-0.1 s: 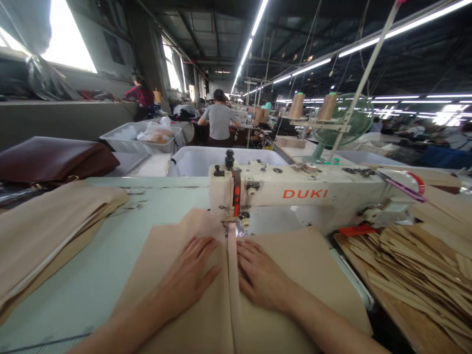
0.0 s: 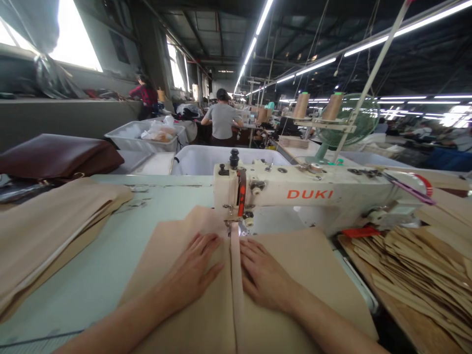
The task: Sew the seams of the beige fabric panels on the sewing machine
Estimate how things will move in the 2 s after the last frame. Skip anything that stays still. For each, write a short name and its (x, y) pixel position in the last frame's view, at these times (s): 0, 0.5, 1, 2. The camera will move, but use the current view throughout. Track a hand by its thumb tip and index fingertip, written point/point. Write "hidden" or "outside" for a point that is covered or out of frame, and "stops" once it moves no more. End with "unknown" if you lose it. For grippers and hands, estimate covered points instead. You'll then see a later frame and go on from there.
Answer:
beige lining panel with zipper: (304, 290) (302, 288) (301, 287) (298, 263)
beige fabric panel with slit: (184, 290) (181, 292) (180, 290) (188, 261)
left hand: (220, 265)/(224, 242) (220, 280)/(229, 255) (225, 280)/(234, 256) (227, 270)/(233, 240)
right hand: (237, 276)/(227, 251) (235, 277)/(225, 251) (247, 257)/(237, 248) (240, 249)/(229, 237)

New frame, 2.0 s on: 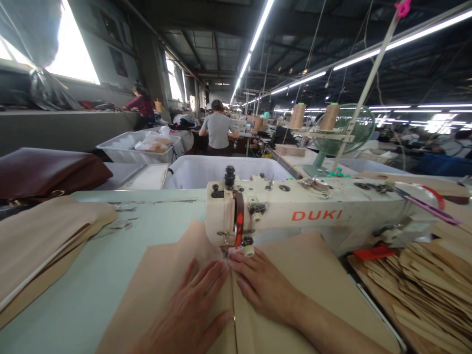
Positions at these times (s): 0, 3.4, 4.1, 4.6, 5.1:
beige lining panel with zipper: (310, 300) outside (317, 330) (320, 339) (325, 332)
beige fabric panel with slit: (177, 300) outside outside outside outside
left hand: (224, 309)/(231, 269) outside outside outside outside
right hand: (240, 282)/(226, 265) outside outside outside outside

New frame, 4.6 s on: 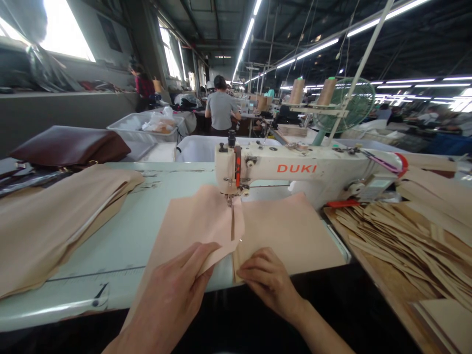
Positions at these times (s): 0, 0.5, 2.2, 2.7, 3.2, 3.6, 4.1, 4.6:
beige lining panel with zipper: (288, 237) (293, 236) (290, 230) (285, 220) (279, 209) (282, 210) (284, 209) (281, 203)
beige fabric panel with slit: (188, 251) (197, 251) (194, 238) (196, 224) (197, 216) (198, 221) (197, 220) (196, 210)
left hand: (213, 263)/(222, 248) (209, 294)/(228, 289) unknown
right hand: (245, 280)/(237, 275) (247, 282)/(249, 291) (238, 255)/(229, 240) (235, 235)/(228, 225) (237, 217)/(228, 213) (236, 206)/(235, 207) (238, 210)/(233, 211) (242, 213)/(230, 207)

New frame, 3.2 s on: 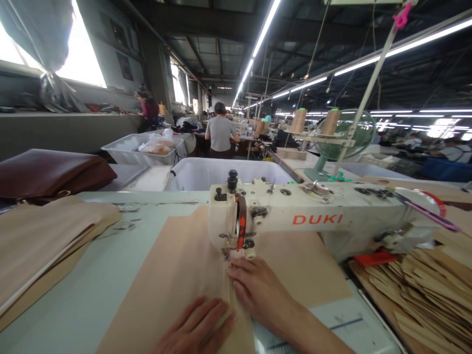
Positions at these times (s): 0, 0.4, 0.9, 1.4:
beige lining panel with zipper: (295, 270) (298, 268) (302, 269) (296, 258)
beige fabric panel with slit: (181, 285) (180, 298) (179, 298) (179, 274)
left hand: (213, 328)/(235, 321) outside/(249, 329) outside/(253, 325) outside/(239, 287)
right hand: (237, 281)/(225, 274) (236, 260)/(234, 261) (238, 267)/(232, 269) (244, 271)/(228, 263)

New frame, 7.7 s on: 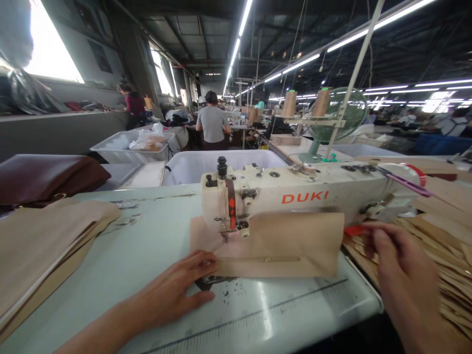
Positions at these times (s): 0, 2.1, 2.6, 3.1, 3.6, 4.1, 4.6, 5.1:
beige fabric panel with slit: (269, 246) (264, 232) (265, 232) (265, 232) (261, 229) stops
left hand: (210, 291)/(223, 267) (228, 289)/(228, 247) unknown

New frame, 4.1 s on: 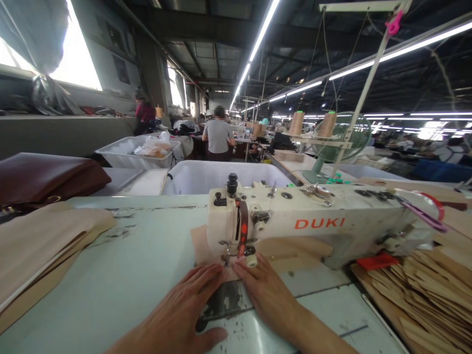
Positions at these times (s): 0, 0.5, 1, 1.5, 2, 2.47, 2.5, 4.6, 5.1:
beige fabric panel with slit: (265, 253) (266, 252) (263, 251) (276, 343) outside outside outside (286, 321) (280, 303)
left hand: (220, 331)/(225, 273) (220, 331)/(227, 272) (223, 320)/(230, 272) outside/(227, 336) unknown
right hand: (249, 285)/(229, 265) (247, 281)/(228, 265) (247, 278)/(237, 261) (256, 333)/(249, 331) outside outside outside unknown

